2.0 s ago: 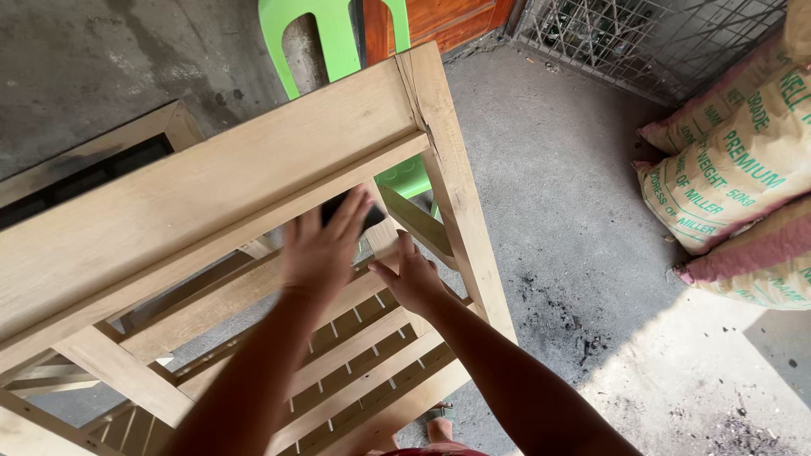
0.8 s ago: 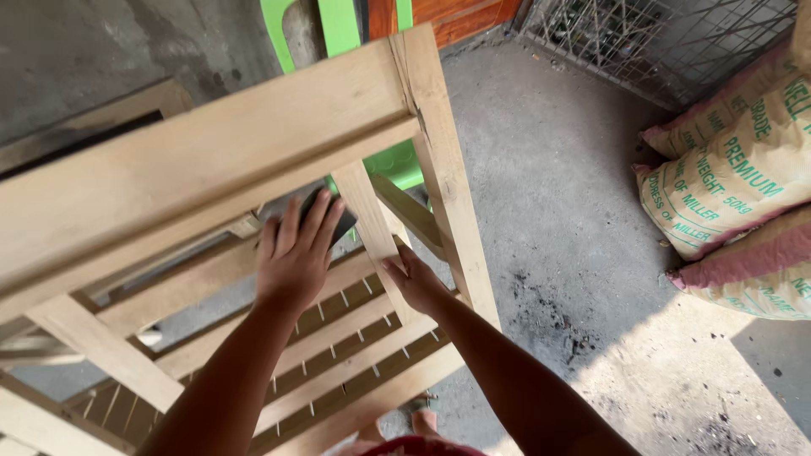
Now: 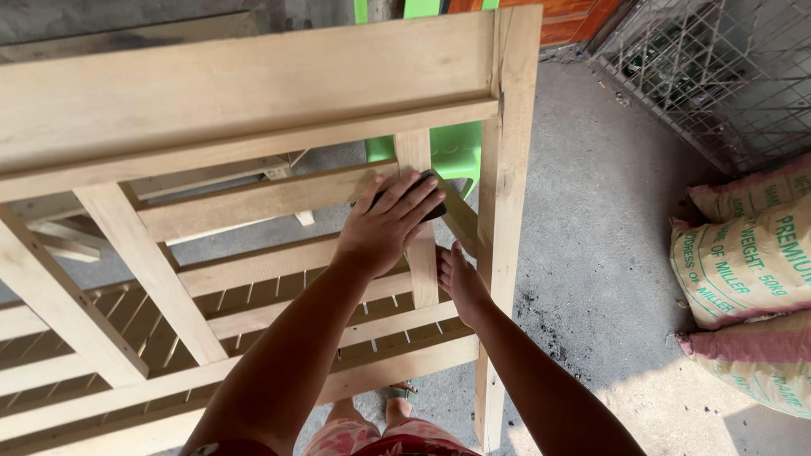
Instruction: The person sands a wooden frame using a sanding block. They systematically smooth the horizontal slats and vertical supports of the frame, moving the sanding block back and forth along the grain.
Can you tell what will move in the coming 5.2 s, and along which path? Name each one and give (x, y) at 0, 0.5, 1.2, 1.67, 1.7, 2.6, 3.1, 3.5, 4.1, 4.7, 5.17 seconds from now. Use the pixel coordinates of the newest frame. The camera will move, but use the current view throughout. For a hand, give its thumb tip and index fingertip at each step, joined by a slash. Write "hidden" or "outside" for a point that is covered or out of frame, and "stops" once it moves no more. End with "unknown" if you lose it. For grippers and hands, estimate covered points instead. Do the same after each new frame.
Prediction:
dark gray sanding block: (412, 199) (352, 237) (366, 244) (332, 263) (361, 256) (253, 315) (352, 311) (374, 320) (381, 319) (236, 401) (443, 346)
left hand: (416, 223)/(437, 192) (376, 238)/(353, 256) (389, 257)/(399, 228) (342, 275)/(358, 250) (369, 279)/(389, 250) (283, 319)/(293, 297) (361, 340)/(384, 312) (392, 321)/(399, 309) (402, 328)/(406, 308) (257, 395)/(265, 377) (455, 353)/(461, 339)
right hand: (456, 241)/(434, 247) (444, 252)/(431, 255) (428, 256)/(423, 255) (447, 242)/(427, 254) (451, 241)/(427, 254) (439, 252)/(431, 256) (460, 270)/(443, 269) (474, 292)/(464, 281) (481, 316)/(475, 302) (486, 366)/(492, 347) (492, 366)/(499, 352)

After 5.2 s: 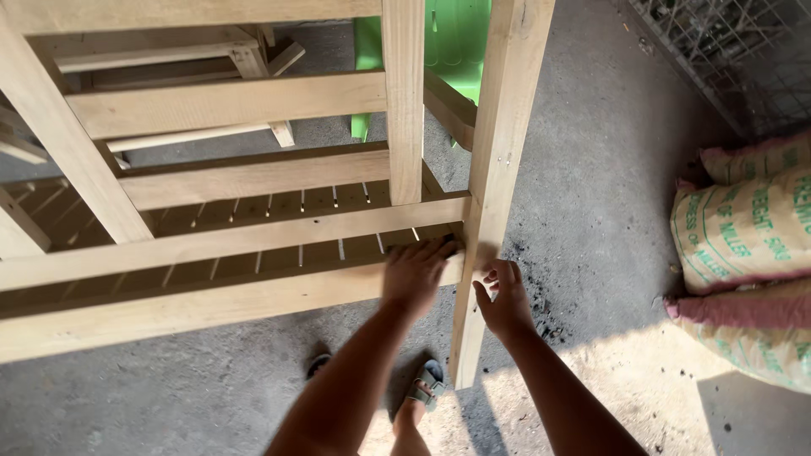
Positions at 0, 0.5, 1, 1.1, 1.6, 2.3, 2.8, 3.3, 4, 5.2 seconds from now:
dark gray sanding block: (421, 252) (344, 266) (245, 292) (268, 285) (328, 274) (413, 295) (429, 290) (431, 287) (430, 281) (431, 291)
left hand: (434, 261)/(443, 247) (357, 273)/(369, 258) (277, 287)/(277, 264) (295, 289)/(288, 264) (345, 295)/(363, 271) (443, 303)/(456, 285) (453, 299)/(459, 283) (455, 301)/(460, 282) (456, 295)/(460, 275) (455, 305)/(461, 286)
right hand: (476, 284)/(485, 268) (468, 290)/(488, 263) (484, 284)/(488, 260) (483, 283)/(489, 257) (477, 284)/(496, 258) (475, 293)/(496, 274) (475, 309)/(491, 289) (475, 307)/(495, 287) (475, 307)/(493, 287) (467, 307)/(494, 290)

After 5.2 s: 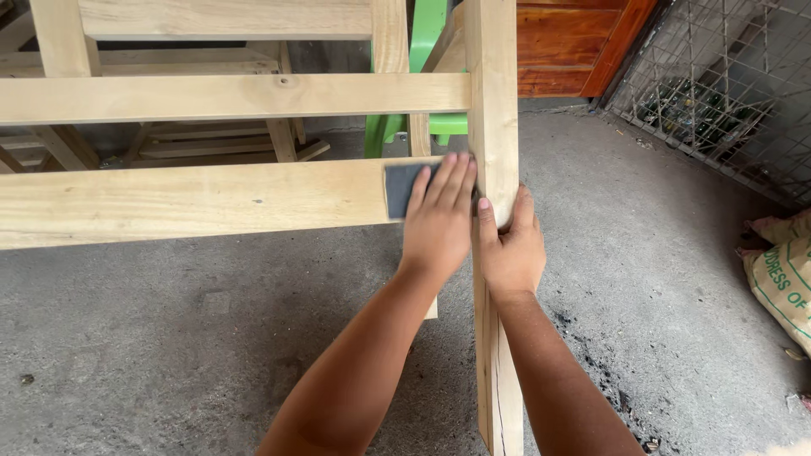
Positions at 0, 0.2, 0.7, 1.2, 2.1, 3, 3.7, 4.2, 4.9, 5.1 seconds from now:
dark gray sanding block: (428, 187) (358, 187) (427, 196) (415, 198) (204, 214) (288, 192) (346, 186) (426, 187) (430, 218) (425, 161)
left hand: (465, 213)/(469, 175) (379, 211)/(393, 167) (461, 216)/(471, 179) (433, 207)/(437, 166) (240, 201)/(236, 170) (329, 210)/(319, 156) (368, 205)/(373, 154) (468, 206)/(466, 162) (474, 221)/(476, 181) (461, 199)/(458, 159)
right hand: (480, 202)/(518, 182) (481, 205)/(518, 187) (482, 205)/(520, 184) (459, 236)/(467, 188) (452, 241)/(473, 183) (450, 238)/(472, 182) (474, 219)/(513, 183) (477, 222)/(510, 183) stops

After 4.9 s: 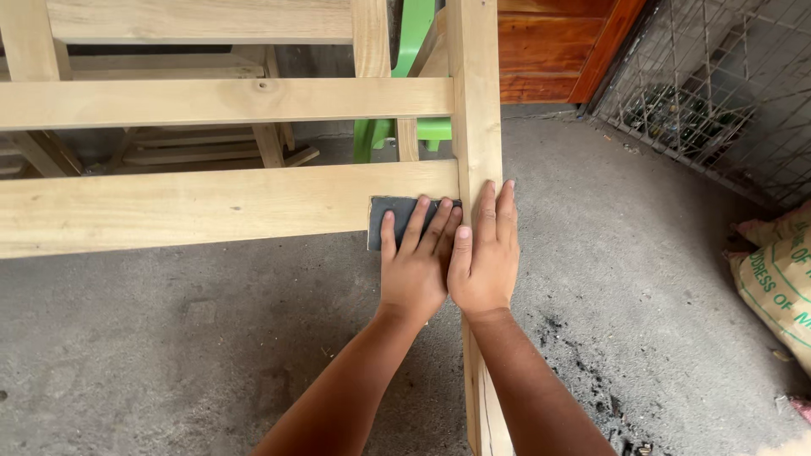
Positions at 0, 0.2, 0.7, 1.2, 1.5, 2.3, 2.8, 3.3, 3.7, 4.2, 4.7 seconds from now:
dark gray sanding block: (413, 224) (409, 166) (410, 191) (411, 221) (409, 188) (313, 206) (398, 184) (392, 169) (387, 166) (396, 184) (265, 207)
left hand: (458, 227)/(459, 186) (445, 204)/(442, 163) (442, 217)/(452, 173) (451, 230)/(455, 192) (445, 210)/(445, 173) (344, 233)/(343, 187) (430, 210)/(438, 177) (422, 202)/(425, 169) (413, 193)/(416, 162) (418, 208)/(431, 170) (316, 236)/(295, 186)
right hand: (465, 223)/(494, 184) (464, 224)/(493, 184) (464, 224)/(492, 184) (466, 223)/(492, 184) (463, 223)/(490, 185) (459, 221)/(487, 183) (455, 220)/(488, 182) (455, 222)/(488, 185) (455, 220)/(490, 183) (453, 221)/(486, 183) (444, 220)/(488, 181)

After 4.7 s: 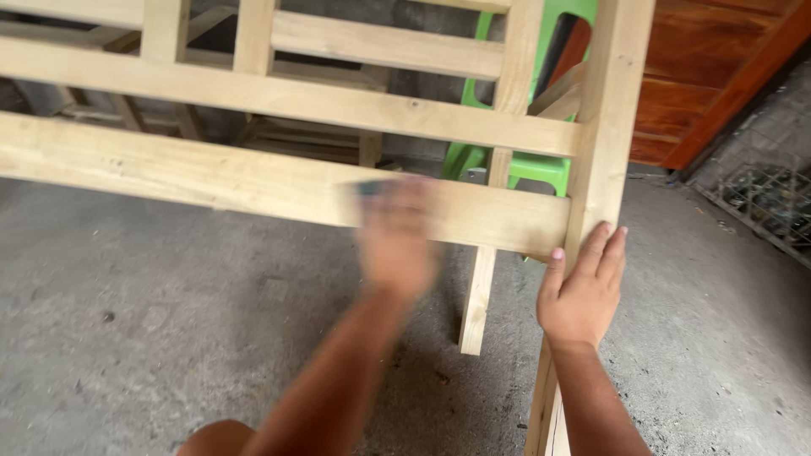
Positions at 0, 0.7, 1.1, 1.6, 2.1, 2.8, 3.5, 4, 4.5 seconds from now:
dark gray sanding block: (393, 205) (464, 227) (117, 171) (286, 204) (71, 157) (63, 159) (76, 166) (335, 199) (258, 176)
left hand: (431, 240)/(420, 193) (499, 251)/(504, 207) (146, 169)/(152, 131) (315, 223)/(325, 192) (111, 148)/(80, 103) (82, 147)/(65, 109) (113, 158)/(101, 114) (358, 211)/(375, 167) (285, 178)/(286, 130)
right hand: (559, 251)/(611, 224) (558, 252)/(609, 222) (455, 227)/(493, 193) (416, 210)/(456, 183) (409, 211)/(445, 182) (393, 211)/(428, 182) (397, 213)/(429, 183) (407, 212)/(433, 183) (405, 210)/(437, 183)

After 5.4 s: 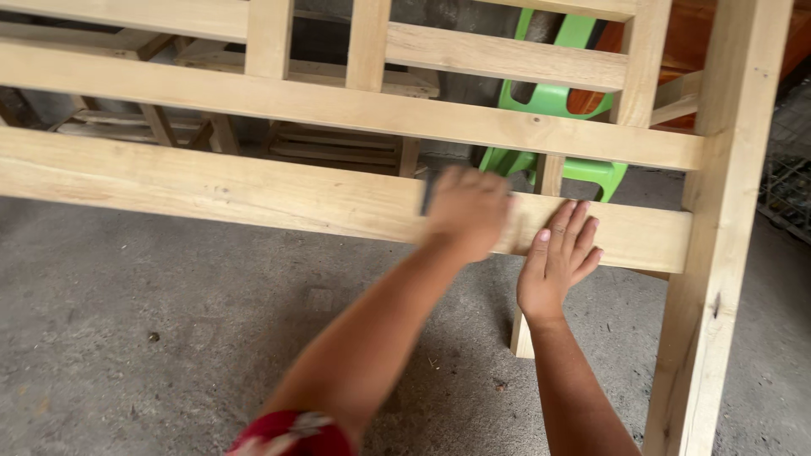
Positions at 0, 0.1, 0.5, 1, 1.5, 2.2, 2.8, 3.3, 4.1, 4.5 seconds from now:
dark gray sanding block: (464, 198) (497, 196) (208, 165) (495, 199) (305, 176) (271, 216) (201, 182) (156, 175) (201, 183) (241, 213)
left hand: (514, 193)/(498, 187) (548, 196)/(528, 202) (265, 136)/(237, 176) (534, 197)/(520, 203) (340, 172)/(323, 123) (287, 193)/(269, 148) (220, 159)/(183, 121) (182, 148)/(137, 112) (224, 164)/(188, 126) (270, 194)/(231, 154)
right hand: (544, 230)/(573, 201) (550, 231)/(575, 199) (530, 229)/(576, 200) (563, 233)/(583, 204) (545, 229)/(576, 203) (539, 228)/(575, 204) (507, 227)/(576, 206) (457, 220)/(532, 194) stops

